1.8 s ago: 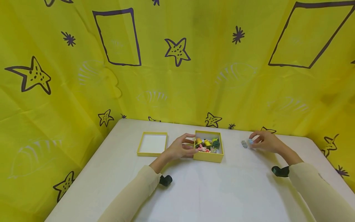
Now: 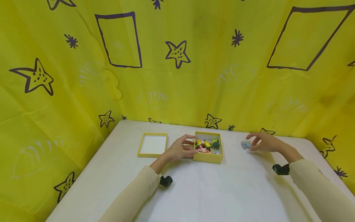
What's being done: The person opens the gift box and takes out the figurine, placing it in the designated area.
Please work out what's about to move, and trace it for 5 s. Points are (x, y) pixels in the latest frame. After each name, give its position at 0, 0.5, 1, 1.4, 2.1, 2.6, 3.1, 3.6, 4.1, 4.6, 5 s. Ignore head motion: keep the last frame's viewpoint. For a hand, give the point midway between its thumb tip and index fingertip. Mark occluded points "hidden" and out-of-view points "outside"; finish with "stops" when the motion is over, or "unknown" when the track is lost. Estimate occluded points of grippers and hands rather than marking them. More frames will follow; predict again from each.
right hand: (251, 146) (246, 141) (240, 138) (234, 136) (216, 137) (208, 143) (205, 147) (204, 151) (204, 152) (204, 152) (204, 149)

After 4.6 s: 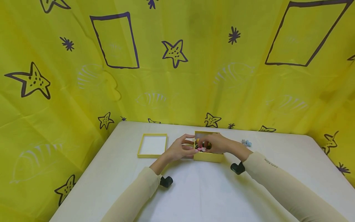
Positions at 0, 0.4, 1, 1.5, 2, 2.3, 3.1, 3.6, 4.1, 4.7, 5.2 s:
pink and red figurine: (202, 149) (202, 146) (205, 138) (210, 134) (219, 134) (230, 136) (248, 143) (252, 150) (254, 152) stops
right hand: (204, 151) (204, 148) (208, 141) (213, 138) (222, 137) (232, 139) (251, 147) (254, 151) (255, 153) stops

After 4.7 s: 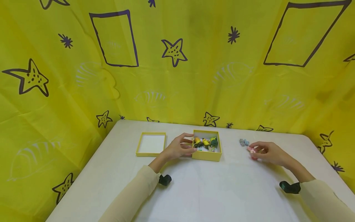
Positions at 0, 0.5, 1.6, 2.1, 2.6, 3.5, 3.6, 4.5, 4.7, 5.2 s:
right hand: (253, 152) (253, 153) (256, 152) (256, 146) (249, 137) (225, 130) (222, 131) (212, 138) (211, 141) (211, 147)

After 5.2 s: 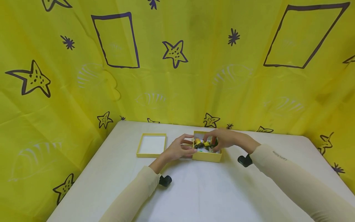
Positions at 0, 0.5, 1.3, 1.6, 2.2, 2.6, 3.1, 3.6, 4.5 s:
small grey-white figurine: (211, 150) (211, 150) (211, 149) (211, 149) (211, 150) (210, 149) (209, 147) (210, 140) (220, 132)
right hand: (211, 148) (212, 150) (213, 152) (213, 152) (213, 152) (213, 152) (211, 149) (213, 138) (223, 133)

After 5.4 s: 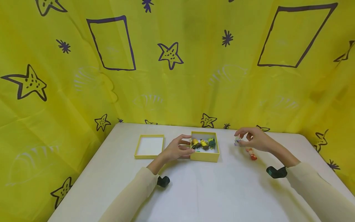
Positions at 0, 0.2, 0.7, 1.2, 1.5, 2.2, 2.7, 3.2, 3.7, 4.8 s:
small grey-white figurine: (237, 141) (240, 143) (244, 149) (244, 151) stops
right hand: (240, 141) (242, 143) (244, 149) (244, 152) (244, 153) (243, 152) (243, 152) (242, 149) (236, 143) (208, 143)

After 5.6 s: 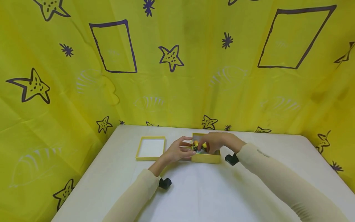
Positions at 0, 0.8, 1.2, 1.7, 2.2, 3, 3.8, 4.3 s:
white, pink and mint figurine: (200, 152) hidden hidden (199, 152) (201, 149) (209, 138) (221, 135) (228, 138)
right hand: (207, 153) (203, 154) (203, 154) (203, 154) (206, 150) (213, 139) (225, 136) (231, 140)

